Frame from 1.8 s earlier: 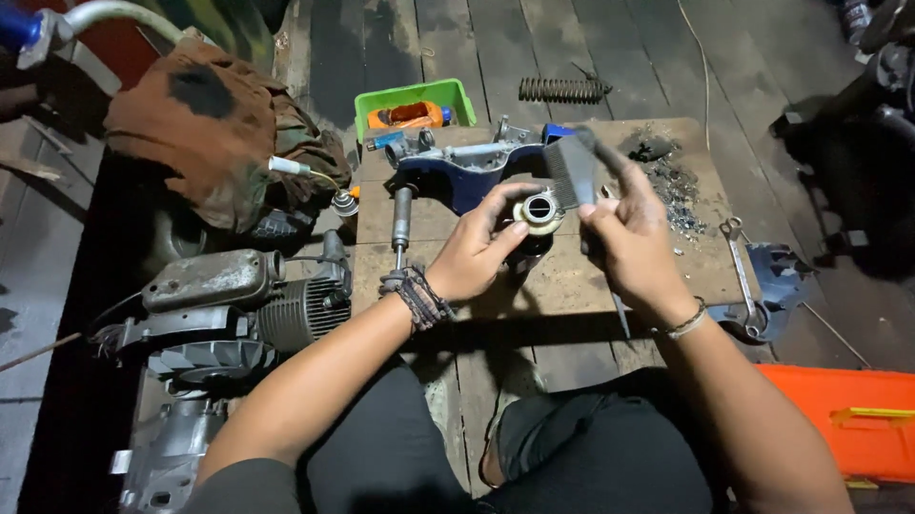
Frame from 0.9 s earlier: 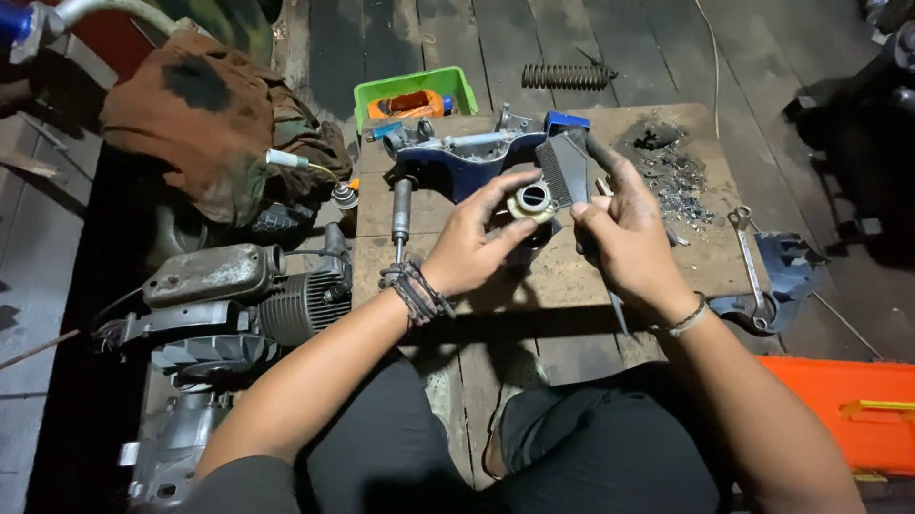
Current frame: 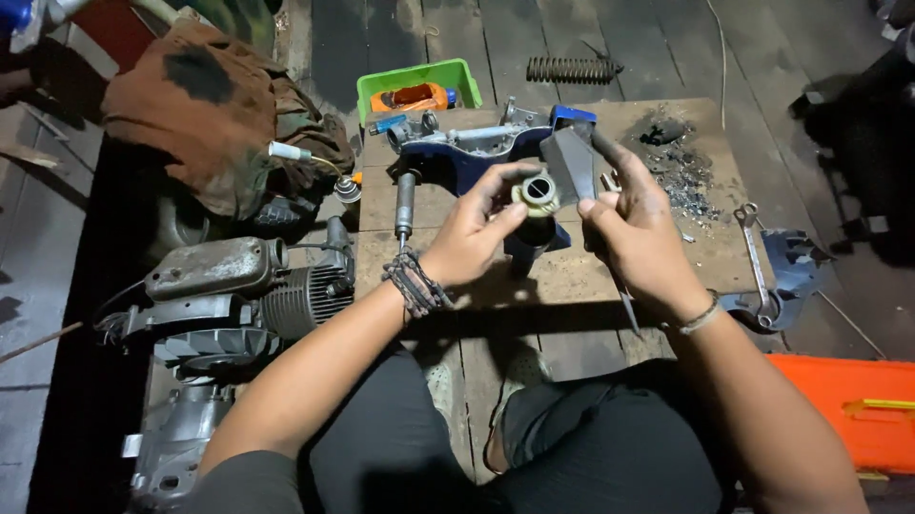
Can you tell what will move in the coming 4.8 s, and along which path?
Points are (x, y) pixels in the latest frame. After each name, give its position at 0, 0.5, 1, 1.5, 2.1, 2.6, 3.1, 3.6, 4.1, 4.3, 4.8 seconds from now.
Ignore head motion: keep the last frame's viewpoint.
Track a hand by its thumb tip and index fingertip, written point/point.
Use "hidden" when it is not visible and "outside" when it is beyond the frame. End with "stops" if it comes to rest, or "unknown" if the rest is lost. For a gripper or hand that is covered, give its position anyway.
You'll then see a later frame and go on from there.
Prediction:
handlebar tube with cream pulley and blue housing: (536, 224) (530, 219) (540, 227) (540, 225) (565, 244) (541, 231) (525, 218) (547, 239) (543, 243) (537, 234) (533, 232)
flat grey metal scraper and file: (578, 177) (577, 186) (586, 183) (615, 171) (596, 181) (581, 182) (579, 200) (587, 188) (583, 190) (584, 196) (577, 198)
left hand: (525, 204)/(536, 164) (510, 192)/(527, 158) (529, 200)/(543, 167) (526, 202)/(539, 170) (552, 235)/(567, 200) (535, 213)/(536, 168) (521, 195)/(518, 149) (546, 214)/(548, 166) (542, 225)/(551, 177) (528, 209)/(542, 164) (533, 213)/(523, 156)
right hand: (587, 206)/(599, 141) (588, 221)/(596, 150) (589, 223)/(600, 135) (619, 203)/(631, 115) (605, 207)/(610, 130) (587, 208)/(592, 132) (595, 222)/(587, 156) (598, 215)/(601, 143) (593, 216)/(596, 147) (598, 224)/(594, 152) (587, 224)/(589, 147)

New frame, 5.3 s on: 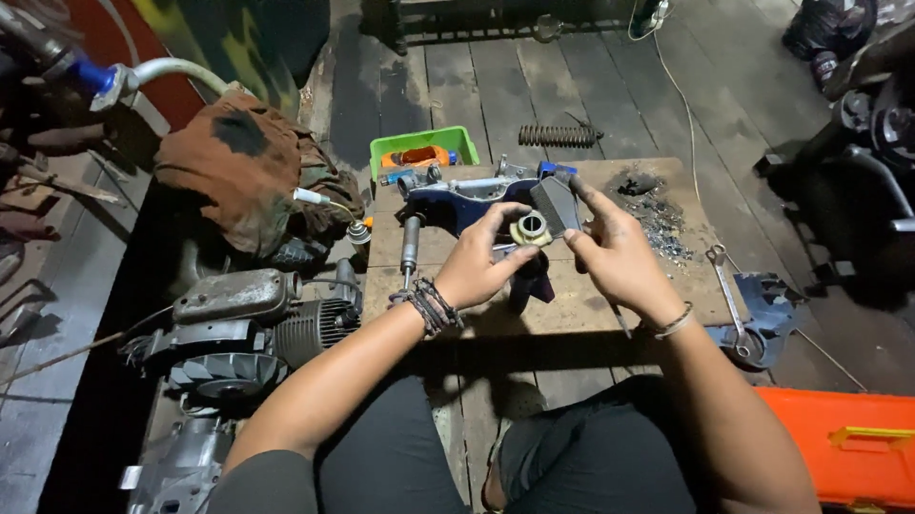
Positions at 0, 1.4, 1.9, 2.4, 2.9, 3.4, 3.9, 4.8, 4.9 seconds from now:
handlebar tube with cream pulley and blue housing: (532, 263) (531, 260) (523, 252) stops
left hand: (534, 246)/(527, 206) (527, 243)/(538, 205) (517, 233)/(516, 198) (516, 230)/(515, 200) (514, 234)/(523, 207) (504, 223)/(521, 200) (526, 234)/(516, 202) (522, 227)/(503, 199) (527, 233)/(507, 205)

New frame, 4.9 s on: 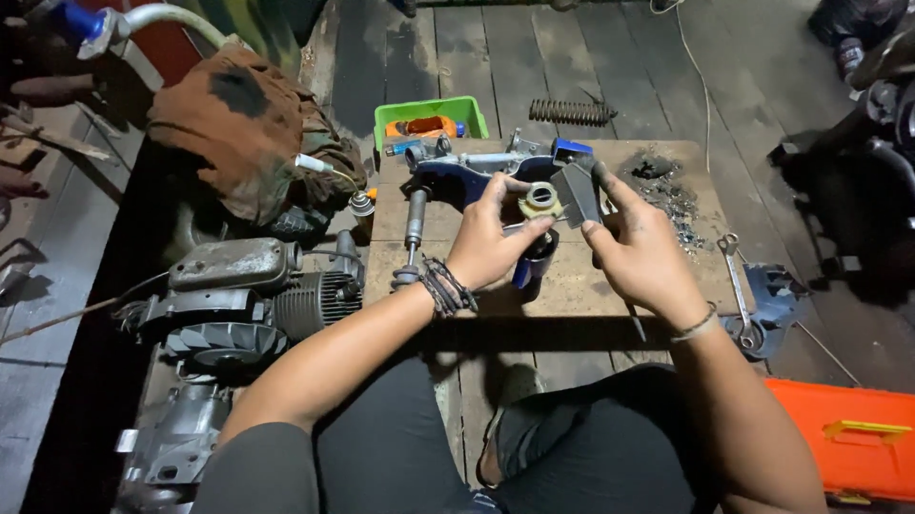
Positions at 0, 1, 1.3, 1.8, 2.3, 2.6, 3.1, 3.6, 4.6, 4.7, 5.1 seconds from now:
handlebar tube with cream pulley and blue housing: (539, 238) (543, 243) (543, 242) (541, 239) (538, 239) (554, 256) (549, 253) (550, 253) (543, 241) (543, 239) (553, 255)
left hand: (548, 216)/(527, 185) (546, 225)/(543, 187) (544, 222)/(544, 183) (541, 219)/(546, 183) (533, 214)/(547, 178) (552, 233)/(564, 198) (557, 233)/(560, 190) (556, 234)/(558, 193) (538, 213)/(542, 183) (537, 210)/(540, 181) (552, 231)/(562, 202)

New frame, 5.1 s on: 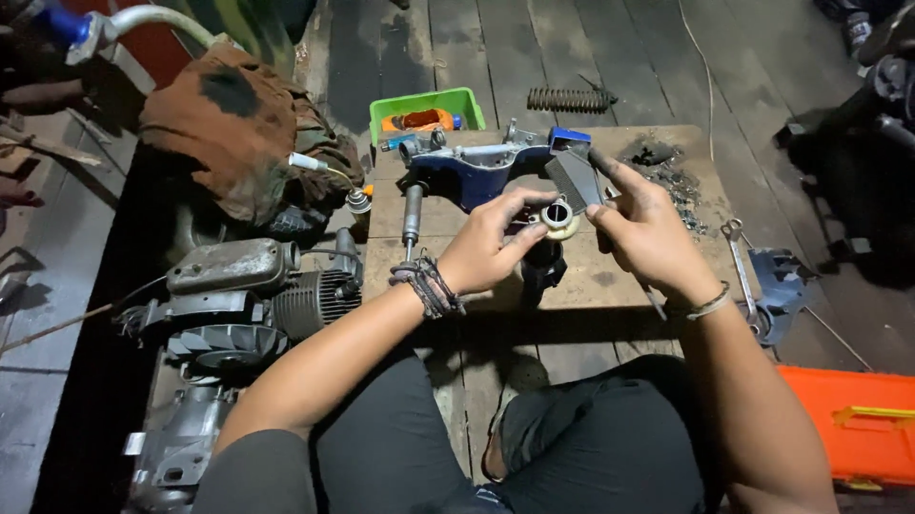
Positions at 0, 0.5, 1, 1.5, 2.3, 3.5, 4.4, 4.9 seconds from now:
handlebar tube with cream pulley and blue housing: (546, 248) (540, 240) (539, 246) (543, 244) (530, 235) (551, 255) (533, 242) (538, 238)
left hand: (544, 224)/(554, 194) (549, 226)/(541, 184) (546, 229)/(550, 186) (547, 224)/(549, 181) (540, 222)/(528, 179) (556, 248)/(561, 203) (532, 220)/(536, 178) (529, 215)/(545, 180)
right hand: (594, 207)/(590, 155) (589, 213)/(586, 161) (588, 212)/(584, 161) (591, 207)/(590, 156) (578, 212)/(573, 167) (600, 203)/(596, 156) (591, 209)/(582, 160) (591, 206)/(585, 158)

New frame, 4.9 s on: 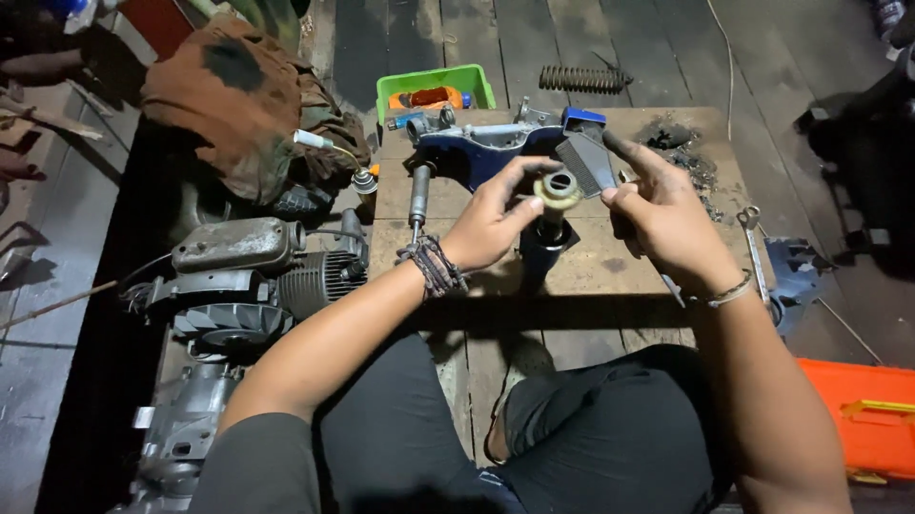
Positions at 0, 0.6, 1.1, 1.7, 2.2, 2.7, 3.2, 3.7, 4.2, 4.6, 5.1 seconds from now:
handlebar tube with cream pulley and blue housing: (550, 223) (563, 236) (555, 230) (571, 246) (537, 212) (569, 255) (535, 213) (560, 236) (540, 217) (552, 236) (548, 235)
left hand: (542, 198)/(560, 162) (571, 227)/(577, 177) (560, 211)/(560, 169) (574, 239)/(578, 189) (534, 187)/(538, 147) (578, 249)/(587, 199) (537, 192)/(543, 149) (565, 222)/(582, 178) (546, 195)/(541, 161) (560, 222)/(569, 186) (550, 215)/(568, 182)

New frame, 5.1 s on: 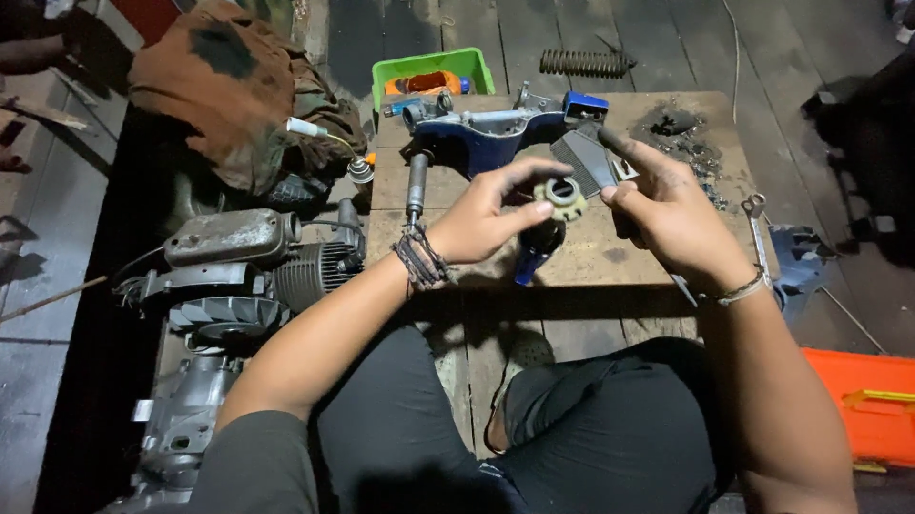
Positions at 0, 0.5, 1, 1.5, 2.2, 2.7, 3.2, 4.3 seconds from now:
handlebar tube with cream pulley and blue housing: (549, 227) (545, 218) (541, 211) (539, 209) (556, 229) (547, 210) (541, 206) (534, 201)
left hand: (551, 206)/(570, 171) (543, 185)/(556, 160) (555, 191)/(546, 146) (554, 188)/(541, 146) (563, 219)/(568, 168) (551, 191)/(563, 138) (538, 174)/(554, 140) (530, 170)/(542, 139)

